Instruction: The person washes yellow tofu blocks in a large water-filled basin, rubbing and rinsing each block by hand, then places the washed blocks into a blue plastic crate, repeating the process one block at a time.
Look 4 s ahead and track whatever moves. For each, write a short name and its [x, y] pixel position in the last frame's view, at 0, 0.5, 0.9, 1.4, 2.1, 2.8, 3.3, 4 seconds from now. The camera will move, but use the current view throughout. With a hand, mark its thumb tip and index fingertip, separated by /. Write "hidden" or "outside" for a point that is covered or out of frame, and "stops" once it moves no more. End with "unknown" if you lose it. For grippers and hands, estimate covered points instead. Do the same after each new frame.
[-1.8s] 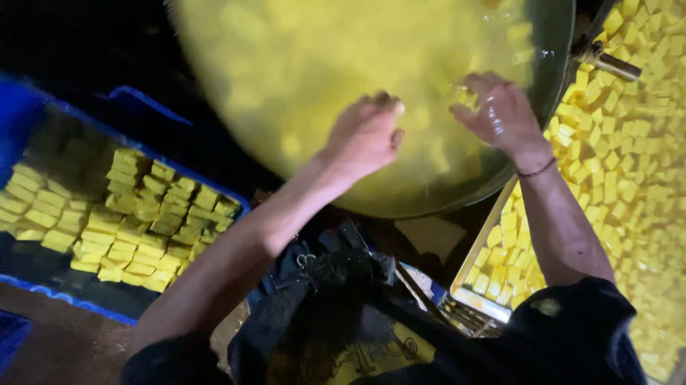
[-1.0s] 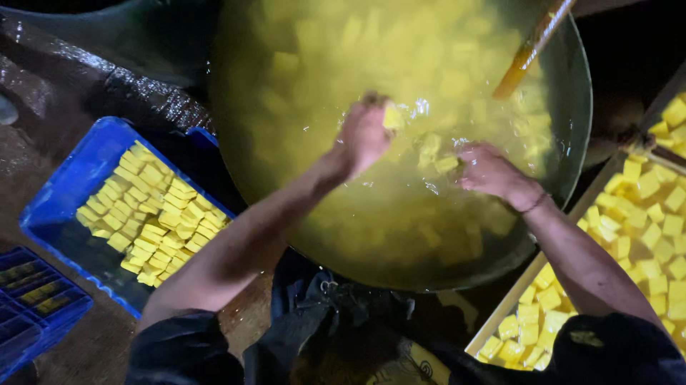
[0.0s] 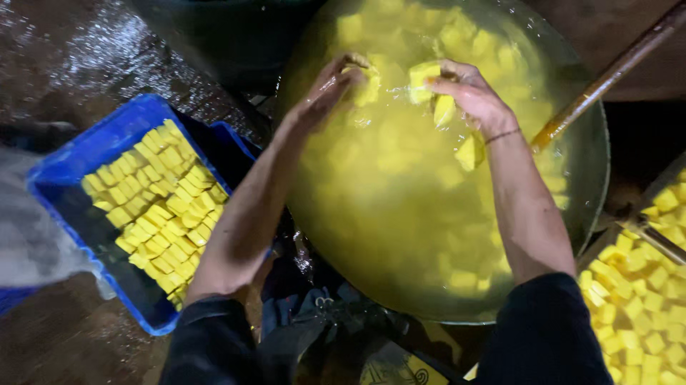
stack of yellow tofu blocks: [367, 86] [410, 106] [335, 77] [250, 75] [224, 107] [196, 172] [183, 163] hidden
left hand: [362, 74]/[368, 68] [387, 78]/[407, 72] [298, 69]/[325, 51] [214, 71]/[236, 48] [191, 110]/[208, 82] [178, 147]/[208, 137] [237, 192]/[233, 178] [232, 159]/[209, 138]
right hand: [418, 82]/[416, 70] [408, 93]/[411, 74] [370, 48]/[367, 29] [356, 58]/[365, 59] [327, 100]/[317, 86] [175, 193]/[163, 157] [165, 175]/[179, 146] [305, 193]/[305, 164]

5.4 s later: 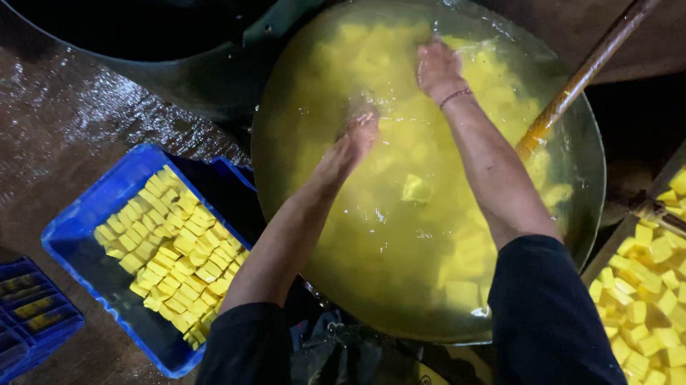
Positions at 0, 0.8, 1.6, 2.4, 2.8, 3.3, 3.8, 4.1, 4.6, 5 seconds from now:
stack of yellow tofu blocks: hidden [416, 116] [286, 95] [218, 147] [241, 183] [186, 226] [147, 262] hidden hidden hidden
left hand: [372, 127]/[379, 104] [394, 87]/[412, 75] [251, 87]/[271, 70] [185, 153]/[196, 128] [212, 171]/[224, 147] [149, 218]/[189, 191] [193, 268]/[170, 262] [188, 259]/[170, 252] [433, 268]/[444, 255] [433, 266]/[443, 252]
right hand: [432, 67]/[431, 58] [415, 110]/[418, 95] [433, 178]/[414, 157] [321, 151]/[316, 139] [248, 193]/[245, 181] [158, 248]/[154, 227] [122, 267]/[141, 231] [169, 254]/[168, 233] [475, 285]/[487, 263] [505, 294]/[493, 259]

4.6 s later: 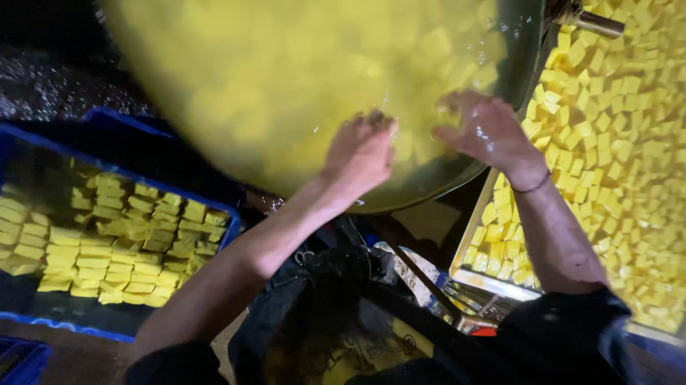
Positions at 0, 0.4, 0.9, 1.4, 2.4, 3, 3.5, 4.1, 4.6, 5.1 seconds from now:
stack of yellow tofu blocks: hidden hidden [415, 63] [416, 61] outside outside [125, 25] [104, 158] [47, 191] [65, 166]
left hand: [381, 138]/[388, 119] [379, 141]/[384, 124] [397, 86]/[413, 79] [404, 64]/[420, 40] outside outside [60, 43]/outside [77, 151]/[88, 116] [16, 185]/[46, 147] [117, 159]/[101, 149]
right hand: [426, 139]/[431, 113] [452, 141]/[434, 111] outside outside outside [393, 19]/outside [364, 23]/[346, 6] [95, 176]/[76, 159] outside [18, 205]/[6, 150]

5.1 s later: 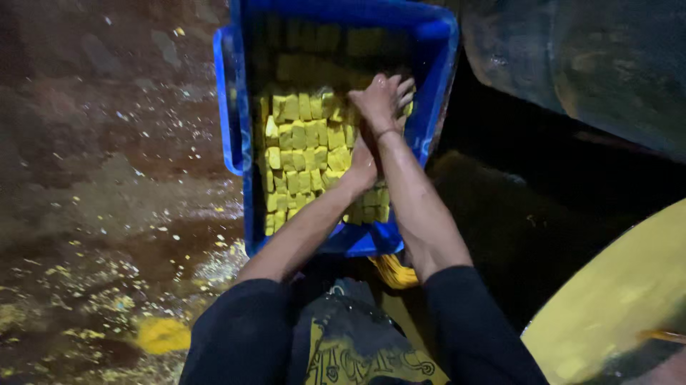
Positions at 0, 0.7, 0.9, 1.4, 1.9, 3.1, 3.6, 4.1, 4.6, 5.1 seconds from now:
stack of yellow tofu blocks: hidden hidden hidden [555, 291] hidden hidden [609, 247] [560, 212] [479, 194] [336, 76]
left hand: [406, 133]/[405, 111] [523, 306]/[548, 311] [487, 296]/[508, 301] [556, 297]/[560, 289] [540, 246]/[554, 232] unknown
right hand: [344, 67]/[393, 43] [548, 359]/[570, 348] [498, 342]/[504, 330] [567, 305]/[584, 285] [600, 239]/[612, 233] [499, 319]/[506, 309] [540, 266]/[542, 251] [573, 276]/[588, 262] [485, 210]/[506, 179] [303, 76]/[304, 55]

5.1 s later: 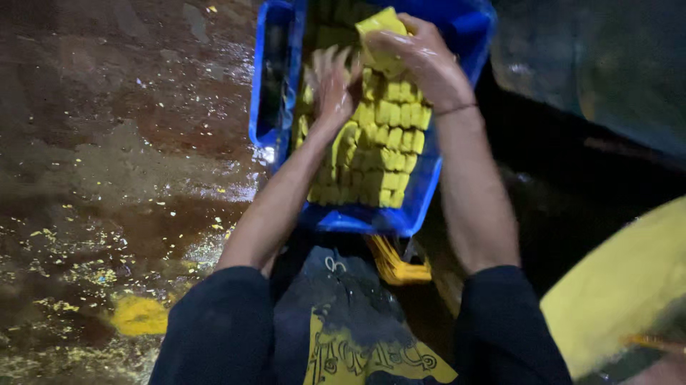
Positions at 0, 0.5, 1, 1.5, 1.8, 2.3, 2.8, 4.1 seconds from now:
stack of yellow tofu blocks: hidden hidden hidden hidden [497, 332] [514, 313] [533, 293] [571, 309]
left hand: [369, 54]/[350, 25] [348, 81]/[324, 35] [526, 335]/[550, 337] [460, 317]/[465, 314] [488, 322]/[500, 327] [482, 290]/[488, 282] [527, 300]/[535, 287] [572, 286]/[580, 287]
right hand: [357, 27]/[353, 18] [403, 87]/[405, 57] [539, 375]/[550, 362] [466, 342]/[474, 334] [547, 343]/[545, 328] [613, 258]/[610, 257] [581, 312]/[587, 304] [582, 329]/[606, 327]

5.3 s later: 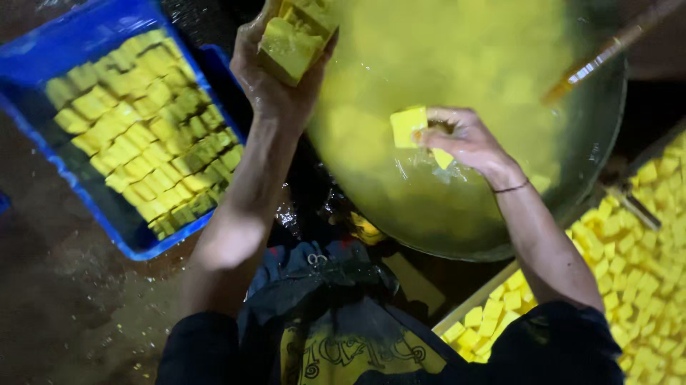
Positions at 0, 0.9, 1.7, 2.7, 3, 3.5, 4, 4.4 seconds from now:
stack of yellow tofu blocks: [296, 38] [154, 82] hidden hidden hidden hidden hidden hidden
stack of yellow tofu blocks: hidden hidden hidden hidden hidden [431, 84] [449, 52] [441, 57]
left hand: [260, 30]/[282, 11] [111, 56]/[164, 46] [142, 5]/[118, 3] [404, 132]/[415, 133] [425, 88]/[432, 87] [433, 89]/[438, 76] [434, 18]/[448, 28] [419, 21]/[437, 24]
right hand: [414, 144]/[407, 124] [112, 93]/[118, 60] [206, 118]/[210, 92] [474, 123]/[477, 105] [508, 27]/[509, 29] [446, 22]/outside [469, 65]/[471, 52] [451, 48]/[452, 31]

